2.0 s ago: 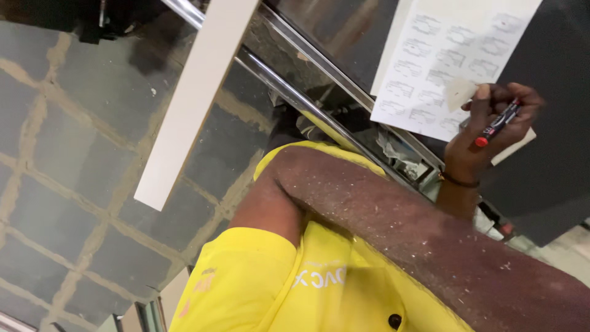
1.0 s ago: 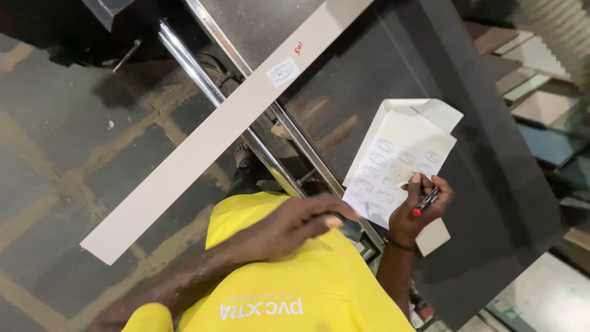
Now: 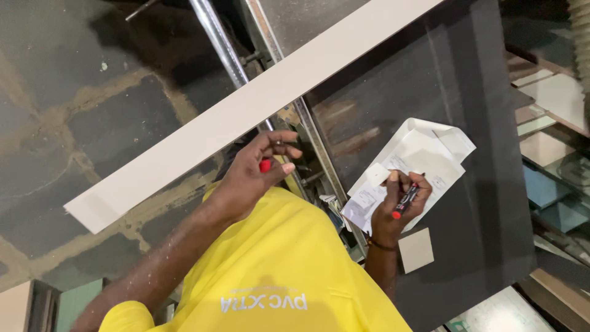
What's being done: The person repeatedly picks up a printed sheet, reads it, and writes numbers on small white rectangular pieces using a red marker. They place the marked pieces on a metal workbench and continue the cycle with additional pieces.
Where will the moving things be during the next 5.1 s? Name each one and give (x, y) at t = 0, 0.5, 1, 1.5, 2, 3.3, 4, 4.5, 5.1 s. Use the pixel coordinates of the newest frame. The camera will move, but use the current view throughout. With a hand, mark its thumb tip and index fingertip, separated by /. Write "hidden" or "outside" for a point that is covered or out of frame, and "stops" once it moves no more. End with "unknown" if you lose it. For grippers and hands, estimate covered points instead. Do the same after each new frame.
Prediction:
red marker pen: (406, 200) (421, 196) (419, 109) (338, 99) (321, 89) (395, 53) (400, 50) (395, 139) (431, 220)
red marker cap: (265, 166) hidden hidden hidden hidden hidden hidden (219, 130) (197, 119)
small white sticker label: (378, 174) (391, 168) (383, 81) (337, 52) (334, 52) (326, 59) stops
long beige laminated strip: (258, 100) (264, 99) (296, 79) (280, 85) (277, 87) (285, 82) (285, 82) (278, 87) (341, 125)
left hand: (295, 167)/(297, 138) outside (287, 98)/(300, 75) (248, 120)/(247, 95) (244, 117)/(244, 95) (242, 119)/(243, 99) (243, 120)/(241, 99) (228, 117)/(230, 98) (220, 101)/(219, 83)
right hand: (393, 175)/(408, 175) (410, 171)/(424, 170) (403, 81)/(421, 78) (331, 89)/(333, 78) (310, 76)/(325, 63) (364, 41)/(367, 41) (372, 31)/(374, 35) (379, 121)/(381, 112) (429, 203)/(445, 201)

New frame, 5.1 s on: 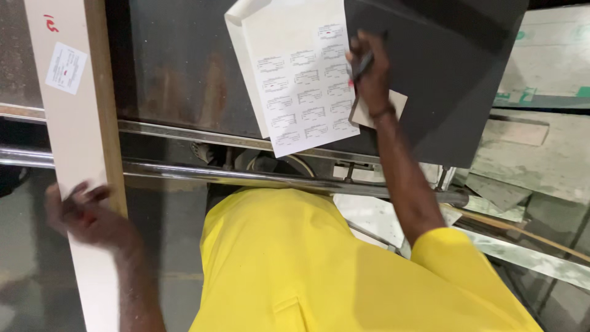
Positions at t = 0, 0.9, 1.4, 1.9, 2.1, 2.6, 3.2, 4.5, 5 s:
red marker pen: (363, 65) (357, 50) (354, 42) (354, 37) (351, 38) (352, 35) (353, 36) (359, 36) (359, 38)
left hand: (86, 192)/(65, 183) (301, 152)/(288, 111) (302, 153)/(288, 113) (305, 151)/(291, 111) (305, 151)/(291, 111) (309, 150)/(293, 110) (309, 151)/(294, 110) (351, 9)/(332, 4) (347, 9)/(338, 6)

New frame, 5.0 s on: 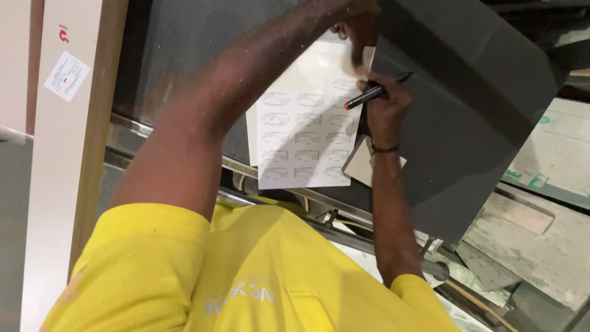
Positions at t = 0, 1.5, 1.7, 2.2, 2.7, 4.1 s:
red marker pen: (376, 91) (382, 131) (316, 93) outside outside (86, 65)
small white sticker label: (347, 84) (332, 115) (209, 108) outside outside (15, 30)
left hand: (371, 61)/(363, 55) (370, 21)/outside (236, 84)/(222, 64) (38, 121)/(10, 121) (45, 130)/(29, 127) (54, 109)/(34, 87)
right hand: (360, 84)/(366, 74) (360, 119)/(361, 118) (299, 79)/(302, 74) outside outside (80, 73)/(36, 35)

